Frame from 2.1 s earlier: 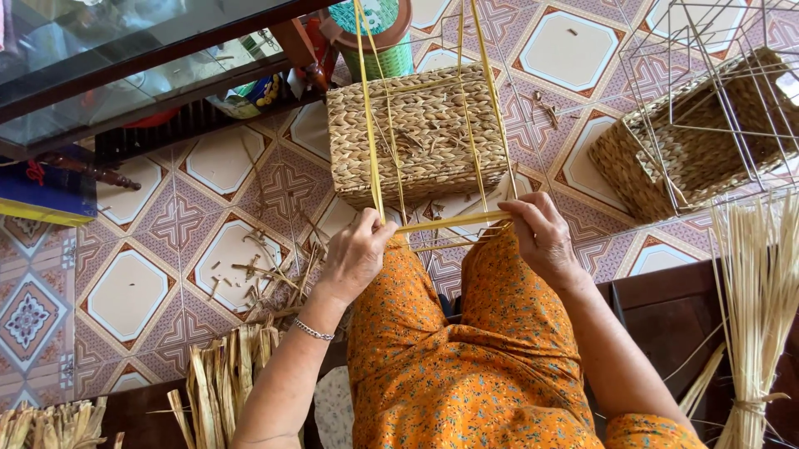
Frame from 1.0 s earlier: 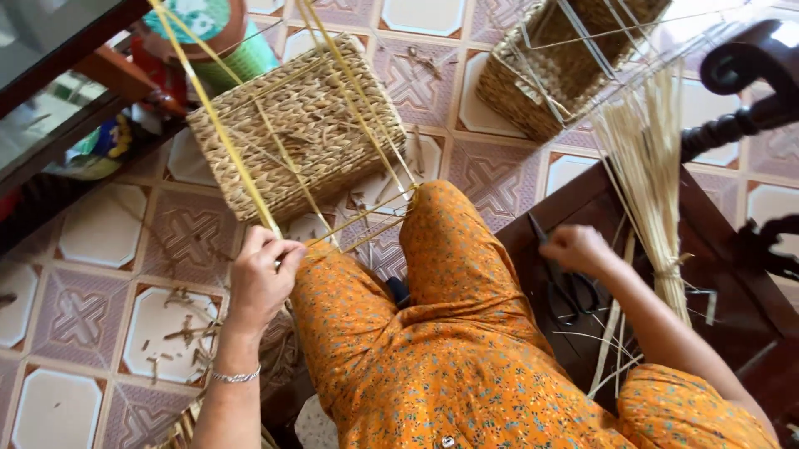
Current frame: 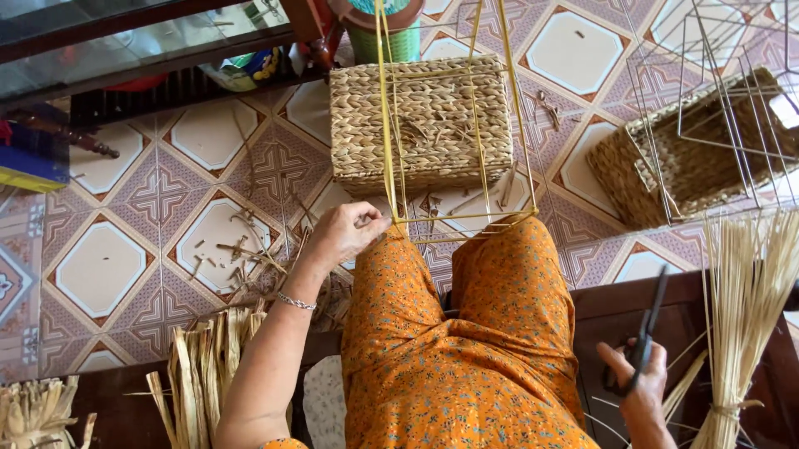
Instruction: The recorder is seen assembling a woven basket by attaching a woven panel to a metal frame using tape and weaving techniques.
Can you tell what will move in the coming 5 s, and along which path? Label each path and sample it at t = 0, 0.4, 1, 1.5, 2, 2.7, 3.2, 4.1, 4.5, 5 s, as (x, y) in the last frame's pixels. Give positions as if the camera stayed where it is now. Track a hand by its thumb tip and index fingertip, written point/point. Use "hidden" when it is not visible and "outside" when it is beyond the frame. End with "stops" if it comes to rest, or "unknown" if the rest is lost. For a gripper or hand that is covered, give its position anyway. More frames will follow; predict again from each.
yellow-taped wire basket frame: (452, 100) (447, 94) (442, 95) (449, 91) (447, 93) (450, 104) (450, 104) (438, 117) (443, 127) (445, 126)
roll of yellow tape: hidden hidden hidden hidden (374, 244) (341, 238) (420, 166) (455, 121) (437, 117) (440, 108)
black scissors: (643, 339) (514, 311) (431, 280) (420, 279) (586, 303) (607, 358) (611, 382) hidden hidden hidden
left hand: (389, 223)/(379, 223) (381, 220)/(380, 221) (379, 220)/(378, 220) (378, 228)/(376, 229) (397, 221)/(390, 219) (377, 218)/(371, 223) (426, 149)/(431, 147) (447, 136)/(451, 133) (455, 109)/(450, 110) (440, 81)/(445, 80)
right hand: (607, 352)/(630, 344) (504, 334)/(537, 299) (452, 295)/(428, 285) (428, 293)/(416, 269) (574, 318)/(593, 289) (595, 377)/(626, 358) (572, 216)/(574, 204) (491, 99)/(493, 103) (500, 97)/(506, 100) (504, 94)/(515, 86)

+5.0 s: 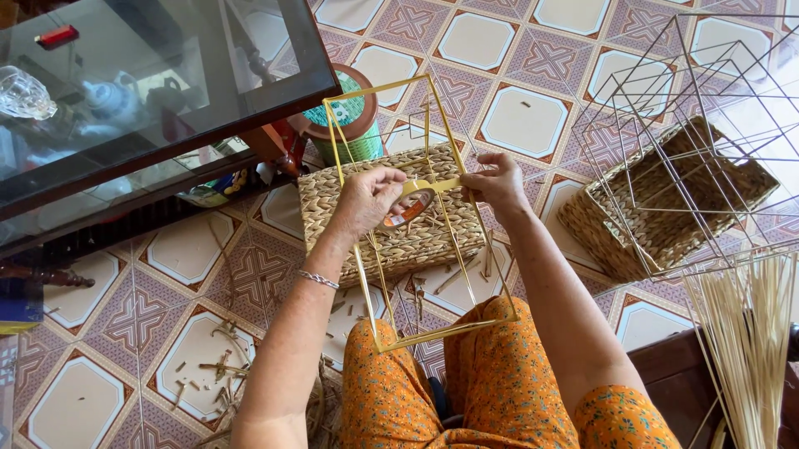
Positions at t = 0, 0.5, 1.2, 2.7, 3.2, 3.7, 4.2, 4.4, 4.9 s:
yellow-taped wire basket frame: (416, 210) (423, 211) (421, 213) (415, 205) (418, 219) (409, 222) stops
roll of yellow tape: (406, 205) (337, 210) hidden (354, 203) (438, 201) (338, 213) (304, 234) (309, 234) (300, 246)
left hand: (401, 182)/(406, 178) (368, 183)/(358, 188) (359, 208)/(353, 206) (341, 215)/(343, 216) (433, 185)/(432, 201) (341, 193)/(338, 204) (332, 216)/(304, 223) (334, 218)/(307, 224) (334, 219)/(325, 219)
right hand: (464, 175)/(474, 165) (468, 178)/(475, 170) (462, 181)/(458, 176) (395, 186)/(397, 189) (475, 191)/(475, 199) (475, 192)/(483, 179) (475, 189)/(484, 176) stops

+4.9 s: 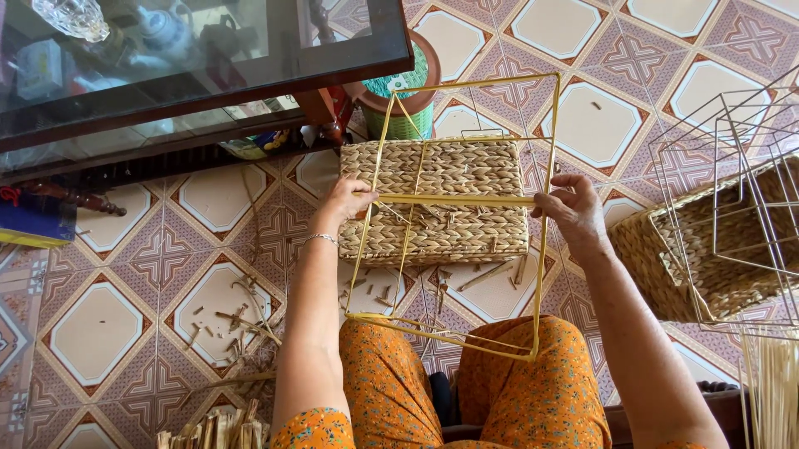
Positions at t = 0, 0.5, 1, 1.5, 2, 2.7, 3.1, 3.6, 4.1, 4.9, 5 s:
yellow-taped wire basket frame: (452, 217) (451, 222) (441, 225) (448, 233) (451, 233) (446, 236) (445, 232) (444, 234) (447, 223) (458, 222) (458, 222)
roll of yellow tape: (343, 220) (332, 231) (392, 244) (410, 243) (410, 245) (401, 241) (397, 227) (399, 231) (398, 229) (450, 205) (432, 212)
left hand: (379, 198)/(370, 196) (359, 218)/(352, 217) (410, 220)/(397, 227) (427, 212)/(416, 219) (432, 217)/(417, 220) (408, 241)/(404, 214) (387, 227)/(394, 228) (413, 221)/(408, 220) (390, 224)/(384, 242) (455, 189)/(457, 195) (438, 196)/(433, 209)
right hand: (538, 196)/(552, 181) (537, 187)/(538, 178) (520, 202)/(510, 198) (513, 215)/(496, 213) (443, 225)/(438, 221) (434, 228)/(430, 217) (429, 218)/(438, 216) (441, 219)/(436, 213) (454, 187)/(452, 192) (499, 195)/(497, 201) (498, 193)/(496, 199)

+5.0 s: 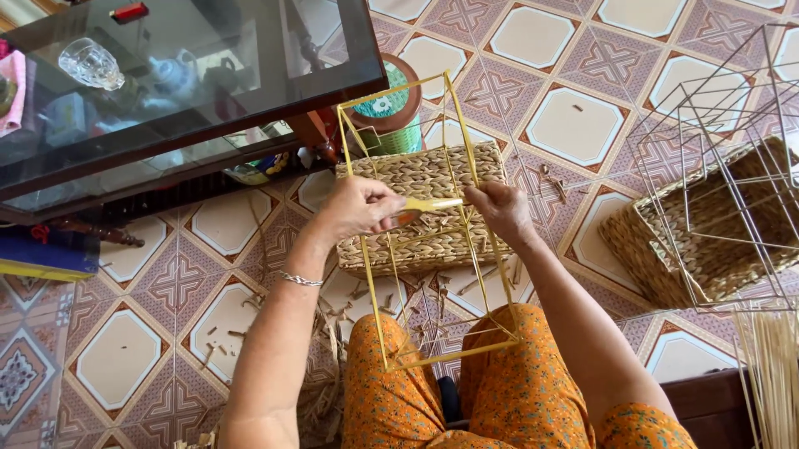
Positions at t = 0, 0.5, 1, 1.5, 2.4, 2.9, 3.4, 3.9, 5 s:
yellow-taped wire basket frame: (427, 222) (422, 219) (417, 213) (414, 203) (434, 188) (442, 163) (439, 164) (435, 178) (439, 164)
roll of yellow tape: (397, 215) (332, 236) (310, 242) (304, 222) hidden hidden (391, 221) (391, 238) (393, 234)
black scissors: hidden hidden hidden hidden outside outside (622, 439) (614, 376) (433, 248)
left hand: (400, 198)/(398, 212) (359, 225)/(331, 236) (359, 213)/(358, 216) (356, 200)/(356, 201) (396, 199)/(382, 202) (407, 191)/(394, 201) (398, 202)/(378, 182) (400, 208)/(397, 208) (402, 215)/(402, 218)
right hand: (467, 191)/(467, 197) (465, 190)/(467, 195) (454, 193)/(463, 184) (459, 181)/(462, 173) (669, 358)/(659, 354) outside outside (626, 373)/(592, 341) (441, 251)/(455, 251)

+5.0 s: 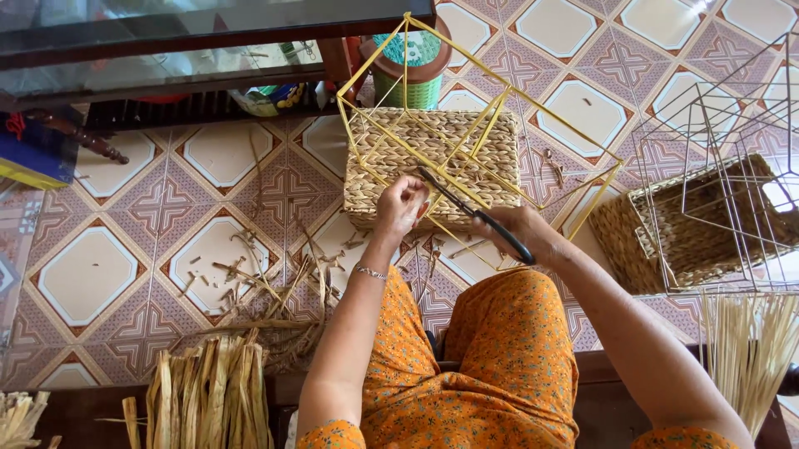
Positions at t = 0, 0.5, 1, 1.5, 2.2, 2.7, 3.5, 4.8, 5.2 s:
yellow-taped wire basket frame: (474, 143) (477, 141) (483, 147) (481, 147) (481, 152) (481, 152) (481, 152) (442, 159) (455, 166)
roll of yellow tape: (415, 206) (443, 214) (450, 215) (447, 236) (444, 228) (442, 222) (347, 38) outside outside
black scissors: (478, 216) (623, 349) (602, 428) outside hidden hidden hidden hidden hidden
left hand: (427, 188)/(426, 192) (430, 179)/(430, 176) (433, 171)/(436, 169) (446, 204)/(448, 197) (462, 267)/(467, 259) (438, 254)/(450, 243) (359, 65)/(357, 64) (297, 194)/(313, 194) (296, 191)/(311, 194)
right hand: (474, 224)/(478, 229) (598, 362)/(625, 339) outside/(607, 435) (570, 295)/(570, 281) (469, 262)/(471, 252) (450, 260)/(457, 277) (501, 320)/(503, 336) (554, 212)/(558, 202) (579, 219)/(579, 203)

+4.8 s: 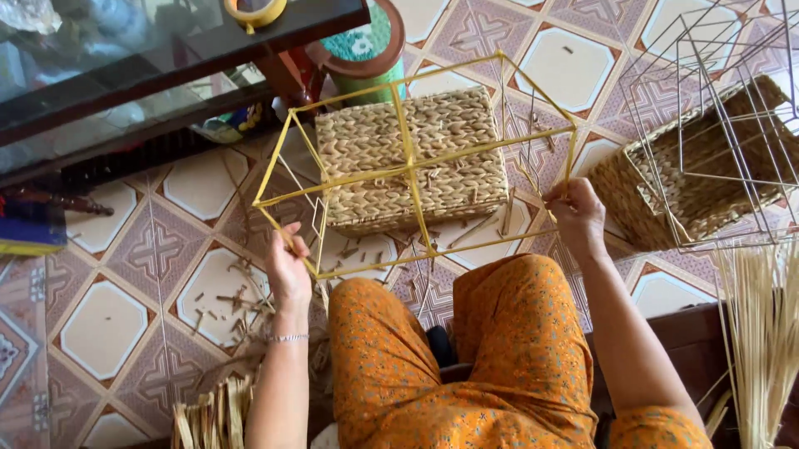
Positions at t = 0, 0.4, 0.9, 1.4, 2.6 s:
yellow-taped wire basket frame: (416, 172) (426, 181) (413, 199) (415, 197) (428, 197)
left hand: (277, 235)/(295, 230) (273, 235)/(288, 234) (239, 268)/(262, 264) (248, 274)/(271, 273) (314, 263)/(325, 261)
right hand: (551, 201)/(553, 190) (576, 208)/(574, 190) (608, 226)/(592, 213) (622, 213)/(594, 218) (550, 212)/(540, 211)

